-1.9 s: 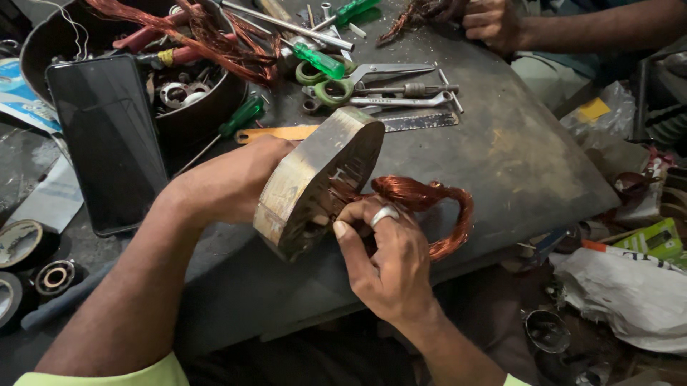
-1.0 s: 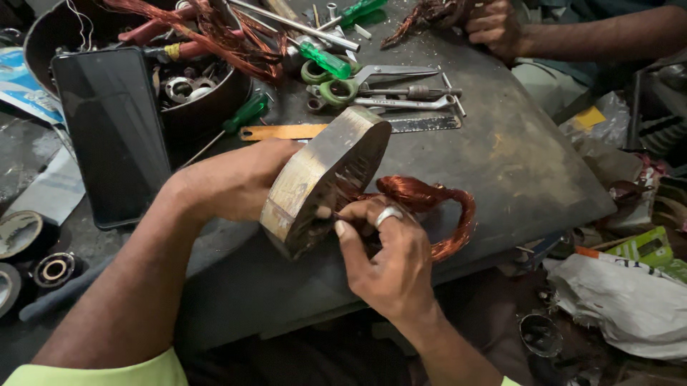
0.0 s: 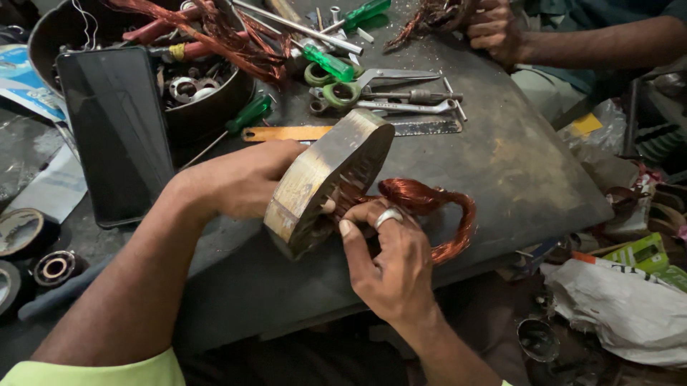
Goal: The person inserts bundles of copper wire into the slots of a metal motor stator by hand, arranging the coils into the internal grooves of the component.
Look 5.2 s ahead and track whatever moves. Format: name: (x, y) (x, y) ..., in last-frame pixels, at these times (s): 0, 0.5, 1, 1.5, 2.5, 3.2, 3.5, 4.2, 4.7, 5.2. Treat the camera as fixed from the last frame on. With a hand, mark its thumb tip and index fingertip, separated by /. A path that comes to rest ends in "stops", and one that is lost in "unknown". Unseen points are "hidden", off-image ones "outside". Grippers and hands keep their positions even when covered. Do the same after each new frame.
left hand: (327, 207)/(340, 182) (320, 215)/(331, 178) (318, 210)/(326, 178) (321, 215)/(336, 177) (325, 215)/(333, 187) (330, 213)/(333, 182) (328, 206)/(337, 188) (319, 207)/(327, 168) (314, 205)/(326, 163) (317, 202)/(320, 162)
right hand: (349, 223)/(351, 222) (347, 225)/(356, 209) (347, 222)/(350, 221) (341, 223)/(348, 220) (343, 221)/(349, 214) (344, 225)/(349, 222) (341, 228)/(349, 228) (339, 233)/(342, 218) (344, 230)/(353, 200) (349, 234)/(337, 220)

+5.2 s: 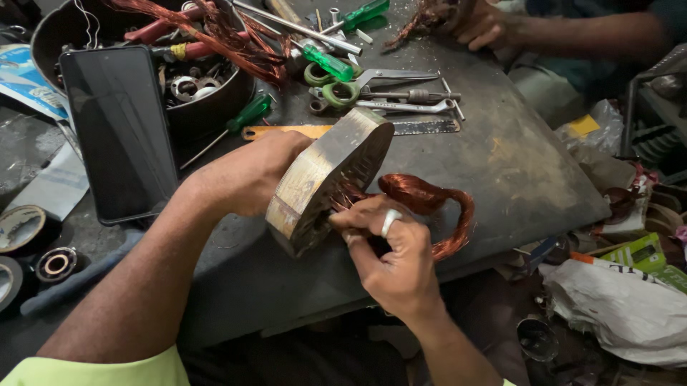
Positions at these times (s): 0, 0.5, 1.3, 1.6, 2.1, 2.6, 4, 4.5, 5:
left hand: (319, 201)/(321, 162) (313, 198)/(321, 168) (322, 191)/(325, 161) (300, 209)/(320, 181) (296, 201)/(312, 169) (302, 197)/(312, 176) stops
right hand: (350, 233)/(339, 219) (359, 225)/(350, 211) (356, 231)/(349, 220) (352, 231)/(349, 217) (342, 231)/(349, 221) stops

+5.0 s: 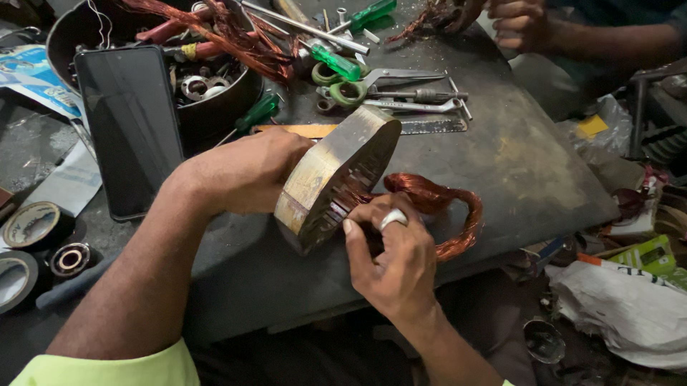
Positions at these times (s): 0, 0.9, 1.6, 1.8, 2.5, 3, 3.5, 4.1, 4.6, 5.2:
left hand: (309, 196)/(319, 177) (316, 206)/(323, 185) (324, 203)/(332, 175) (320, 206)/(329, 177) (329, 210)/(349, 169) (322, 207)/(334, 171) (336, 205)/(345, 182) (321, 208)/(330, 175) (311, 203)/(326, 180) (315, 205)/(335, 176)

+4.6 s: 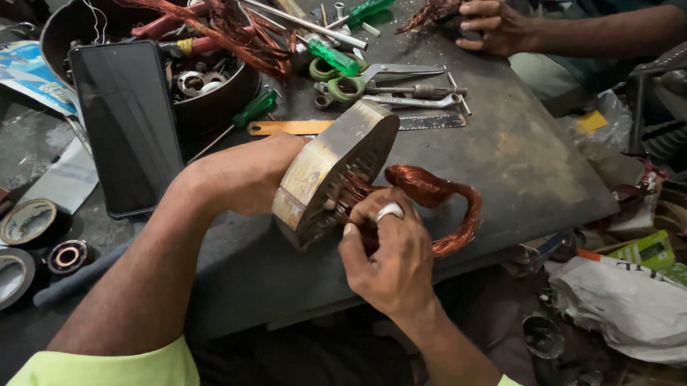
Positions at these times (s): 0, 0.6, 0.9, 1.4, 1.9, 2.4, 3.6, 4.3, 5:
left hand: (310, 200)/(325, 177) (313, 202)/(334, 173) (315, 199)/(332, 169) (318, 193)/(326, 171) (309, 201)/(326, 175) (312, 197)/(323, 175) (319, 197)/(338, 164) (321, 206)/(339, 177) (313, 199)/(335, 171)

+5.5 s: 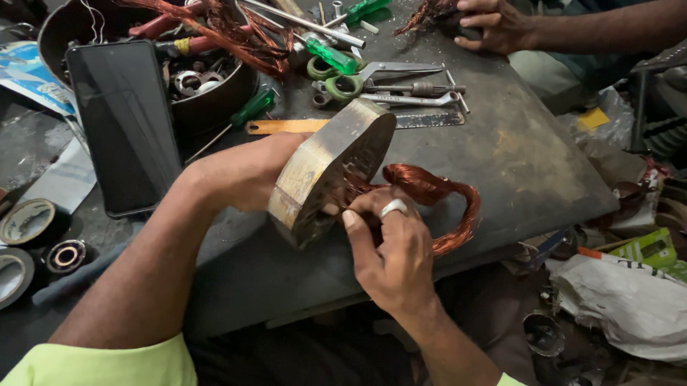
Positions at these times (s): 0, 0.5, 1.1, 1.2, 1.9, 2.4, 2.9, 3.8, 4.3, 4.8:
left hand: (324, 207)/(346, 161) (307, 195)/(327, 168) (320, 199)/(339, 175) (318, 203)/(339, 173) (321, 212)/(335, 174) (320, 199)/(328, 163) (323, 195)/(326, 169) (315, 193)/(324, 165) (313, 187)/(332, 136) (301, 194)/(315, 166)

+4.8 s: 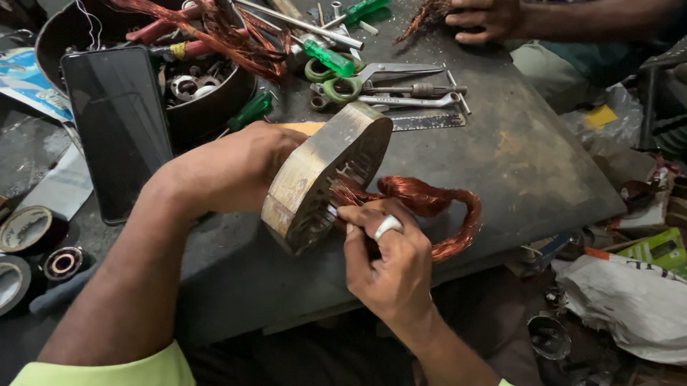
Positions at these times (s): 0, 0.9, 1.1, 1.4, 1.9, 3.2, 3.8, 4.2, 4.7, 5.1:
left hand: (297, 199)/(311, 169) (301, 199)/(318, 173) (301, 202)/(322, 170) (314, 202)/(329, 167) (316, 198)/(324, 173) (314, 199)/(327, 170) (312, 205)/(327, 176) (321, 203)/(336, 168) (324, 197)/(332, 171) (320, 205)/(325, 179)
right hand: (355, 223)/(346, 209) (345, 224)/(350, 220) stops

